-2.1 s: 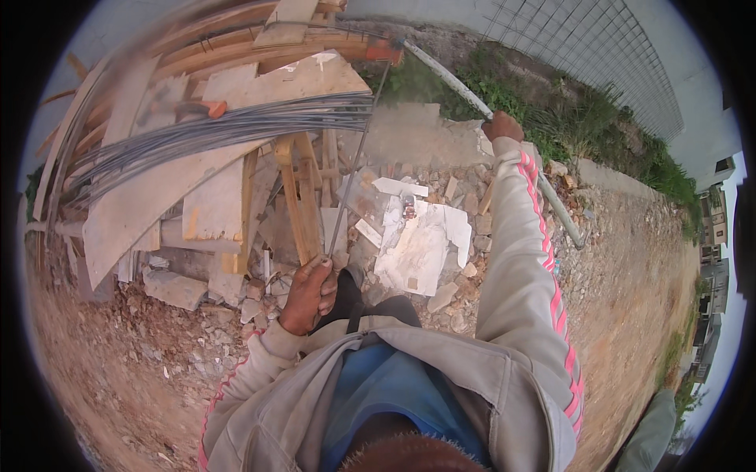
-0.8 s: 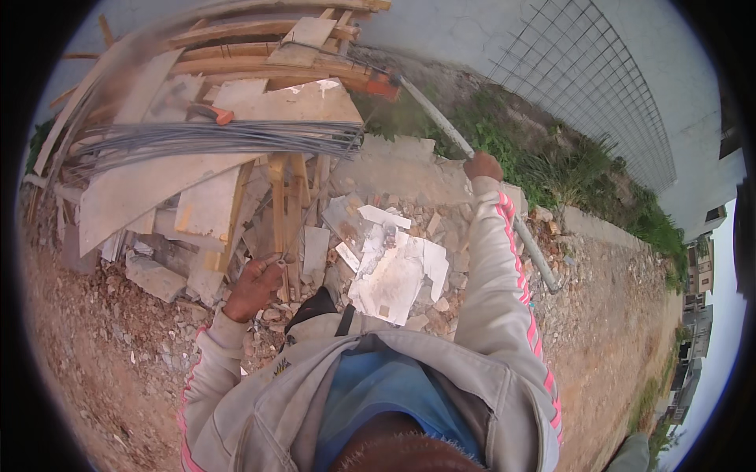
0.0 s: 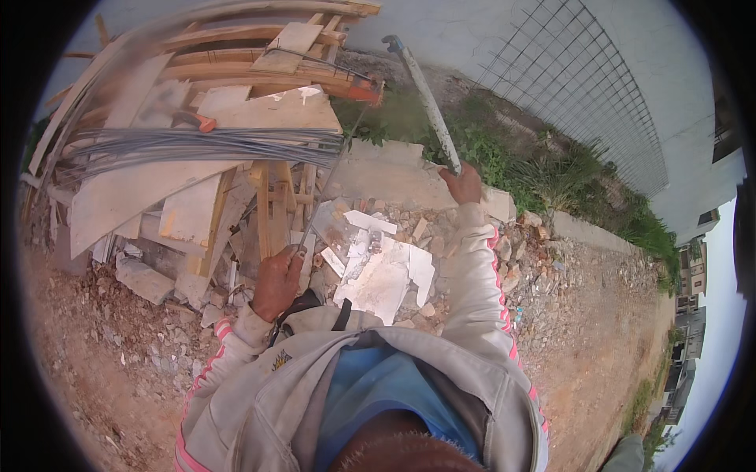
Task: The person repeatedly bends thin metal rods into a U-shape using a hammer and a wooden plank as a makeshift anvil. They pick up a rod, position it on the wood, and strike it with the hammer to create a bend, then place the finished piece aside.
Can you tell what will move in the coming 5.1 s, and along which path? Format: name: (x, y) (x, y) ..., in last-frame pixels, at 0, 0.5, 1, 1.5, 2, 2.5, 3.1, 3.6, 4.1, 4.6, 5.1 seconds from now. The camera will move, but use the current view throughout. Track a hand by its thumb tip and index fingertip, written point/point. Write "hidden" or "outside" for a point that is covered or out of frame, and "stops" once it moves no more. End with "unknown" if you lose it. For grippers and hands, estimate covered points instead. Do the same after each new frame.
long metal rebar bending tool with blue jaw: (451, 159) (379, 160) (362, 141) (369, 136) (572, 131) (577, 150) (459, 106) (442, 113) (450, 102) (475, 89) (472, 99)
thin bent steel rod: (352, 132) (356, 130) (361, 98) (393, 61) (531, 26) (474, 12) (375, 72) (364, 68) (373, 37) (403, 9) (408, 17)
bundle of straight steel rods: (203, 144) (203, 144) (203, 144) (203, 144) (203, 144) (203, 144) (203, 144) (203, 144) (203, 144) (219, 138) (202, 163)
left hand: (300, 257)/(301, 254) (301, 251)/(298, 251) (319, 253)/(310, 250) (318, 255)/(312, 237) (392, 86)/(388, 63) (331, 25)/(330, 28) (290, 107)/(287, 105) (291, 108)/(285, 106) (258, 93)/(244, 98) (270, 140)/(216, 158) (245, 176)/(212, 190)
right hand: (437, 170)/(447, 165) (358, 153)/(357, 163) (341, 153)/(342, 145) (350, 132)/(351, 121) (525, 171)/(526, 156) (532, 174)/(536, 176) (450, 116)/(457, 118) (438, 127)/(444, 130) (451, 139)/(445, 139) (464, 120)/(463, 120) (460, 130)/(460, 128)

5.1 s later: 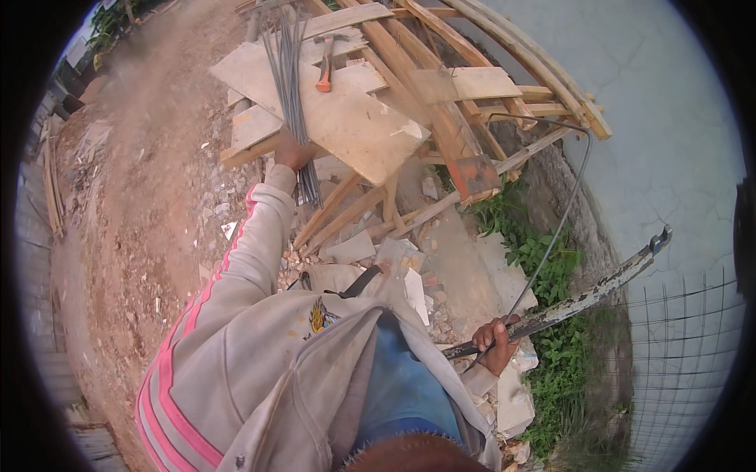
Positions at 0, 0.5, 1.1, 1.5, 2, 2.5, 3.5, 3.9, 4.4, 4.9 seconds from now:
long metal rebar bending tool with blue jaw: (555, 314) (566, 297) (560, 280) (571, 323) (530, 297) (535, 292) (528, 298) (540, 299) (527, 297) (536, 293)
thin bent steel rod: (587, 147) (597, 128) (548, 124) (556, 116) (490, 165) (485, 161) (484, 163) (491, 163) (487, 161) (522, 144)
bundle of straight steel rods: (292, 106) (288, 93) (287, 76) stops
left hand: (317, 146)/(295, 131) (304, 124)/(301, 125) (319, 96)/(306, 76) (458, 62)/(466, 40) (406, 141)/(408, 131) (404, 148)/(403, 142) (419, 147)/(416, 139) (425, 151)/(424, 142) (423, 146)/(424, 137) (450, 118)/(451, 110)
right hand: (499, 324)/(505, 324) (513, 306)/(517, 305) (486, 304)/(492, 311) (487, 344)/(495, 342) (504, 312)/(510, 320) (507, 312)/(513, 319) (500, 314)/(506, 322) (505, 321)/(509, 331) (492, 319)/(495, 329) (481, 315)/(482, 328)

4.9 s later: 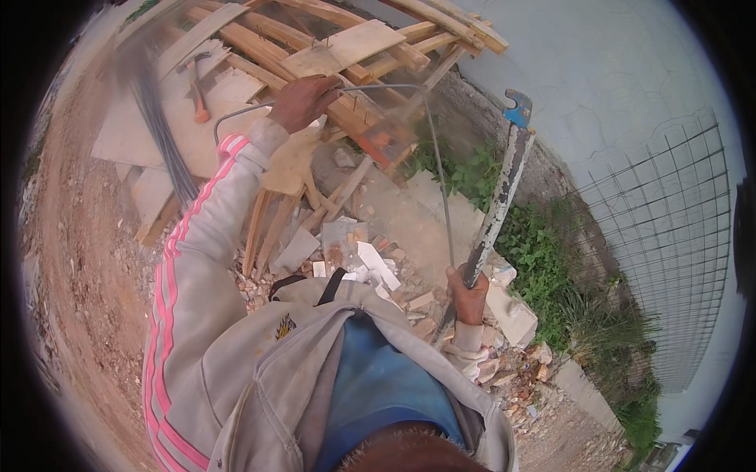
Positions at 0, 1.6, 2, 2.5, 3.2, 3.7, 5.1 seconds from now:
long metal rebar bending tool with blue jaw: (491, 227) (515, 215) (504, 214) (451, 248) (334, 225) (339, 231) (294, 240)
thin bent steel rod: (423, 92) (509, 14) (486, 29) (465, 89) (430, 139) (413, 136) (250, 223)
left hand: (338, 94)/(336, 85) (393, 45)/(386, 26) (328, 37)/(325, 28) (343, 74)/(341, 52) (329, 76)/(330, 59) (324, 77)/(325, 59) (171, 344)/(194, 355)
right hand: (449, 269)/(455, 279) (474, 247)/(485, 244) (451, 253)/(464, 243) (375, 257)/(388, 250) (321, 270)/(350, 255) (308, 271)/(336, 252) (283, 241)/(303, 232)

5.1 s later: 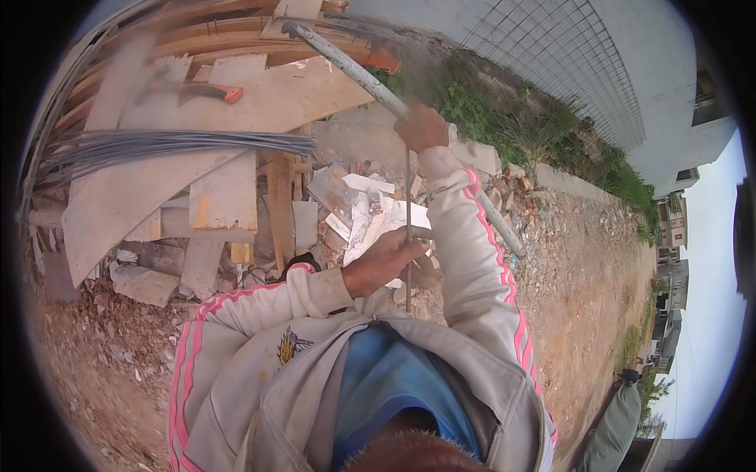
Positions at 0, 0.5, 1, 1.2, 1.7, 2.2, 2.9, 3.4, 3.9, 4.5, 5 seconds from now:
long metal rebar bending tool with blue jaw: (408, 118) (392, 123) (386, 120) (385, 122) (374, 127) (382, 119) (464, 115) (457, 114) (458, 118) (454, 125) (441, 125)
thin bent steel rod: (409, 100) (402, 101) (389, 108) (390, 107) (395, 99) (400, 94) (381, 78) (379, 80) (384, 82) (379, 76) (383, 85)
left hand: (424, 242)/(434, 241) (400, 247)/(401, 231) (372, 236)/(380, 230) (374, 234)/(379, 232) (376, 243)/(379, 241) (357, 233)/(349, 226) (333, 246)/(326, 232) (326, 248)/(318, 233) (322, 237)/(316, 222) (290, 221)/(287, 215) (355, 191)/(351, 190)
right hand: (400, 124)/(408, 111) (391, 139)/(402, 127) (377, 133)/(386, 124) (375, 134)/(381, 132) (371, 142)/(378, 137) (380, 136)/(390, 140) (469, 120)/(468, 129) (465, 120)/(467, 126) (463, 123)/(466, 131) (455, 126)/(460, 136) (436, 136)/(439, 137)

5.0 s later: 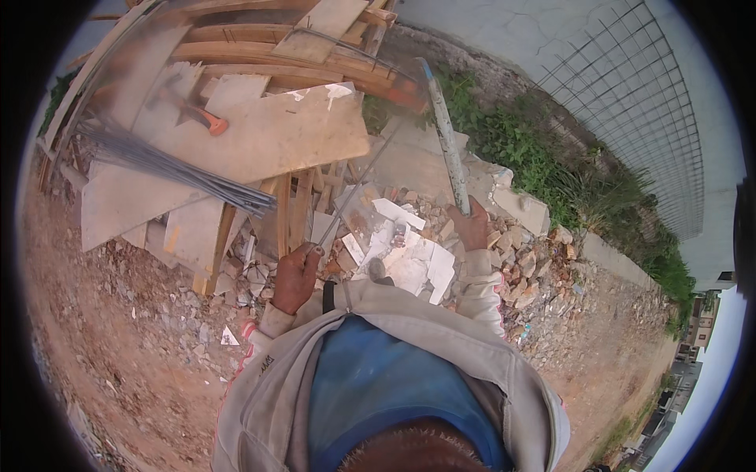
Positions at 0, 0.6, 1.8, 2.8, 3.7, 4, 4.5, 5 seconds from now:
long metal rebar bending tool with blue jaw: (461, 195) (383, 97) (585, 191) (513, 135) (519, 136) (517, 138) (511, 111) (501, 97)
thin bent steel rod: (390, 137) outside (523, 10) (421, 81) (419, 96) stops
left hand: (319, 256)/(318, 253) (333, 213)/(339, 214) outside (321, 124)/(316, 119) (368, 80)/(363, 77) stops
right hand: (450, 208)/(455, 208) (365, 165)/(368, 152) (537, 200)/(533, 192) (506, 159)/(514, 162) (514, 149)/(518, 142) (519, 147)/(521, 138) (519, 118)/(518, 106) (510, 99)/(505, 89)

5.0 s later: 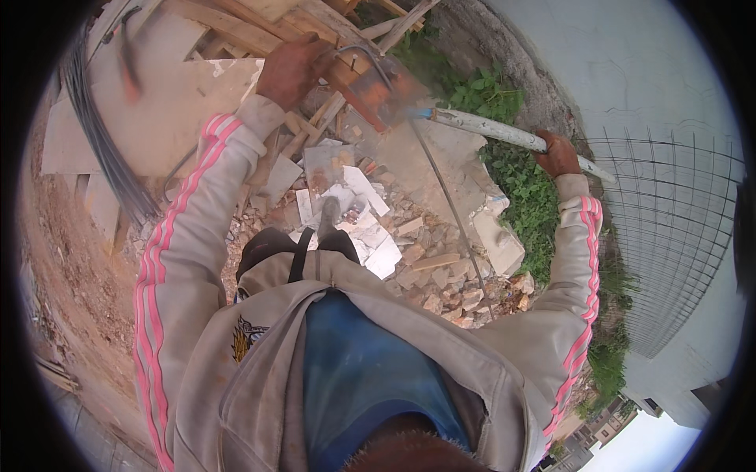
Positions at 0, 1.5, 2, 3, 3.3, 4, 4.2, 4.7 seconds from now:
long metal rebar bending tool with blue jaw: (526, 140) (504, 205) (500, 214) (455, 288) (422, 300) (389, 304) (397, 300) (408, 298)
thin bent steel rod: (396, 94) (410, 105) (412, 107) (289, 201) (289, 184) (285, 169) (286, 171) (298, 158)
left hand: (330, 57)/(326, 54) (343, 46)/(344, 37) (343, 43)/(345, 34) (220, 281)/(226, 256) (191, 247)/(190, 231) (179, 227)/(171, 219) (182, 235)/(173, 226) (193, 247)/(193, 234)
right hand: (535, 151)/(536, 135) (496, 217)/(511, 208) (490, 229)/(505, 221) (440, 294)/(458, 297) (400, 295)/(427, 304) (370, 300)/(391, 314) (375, 304)/(397, 313) (390, 300)/(407, 304)

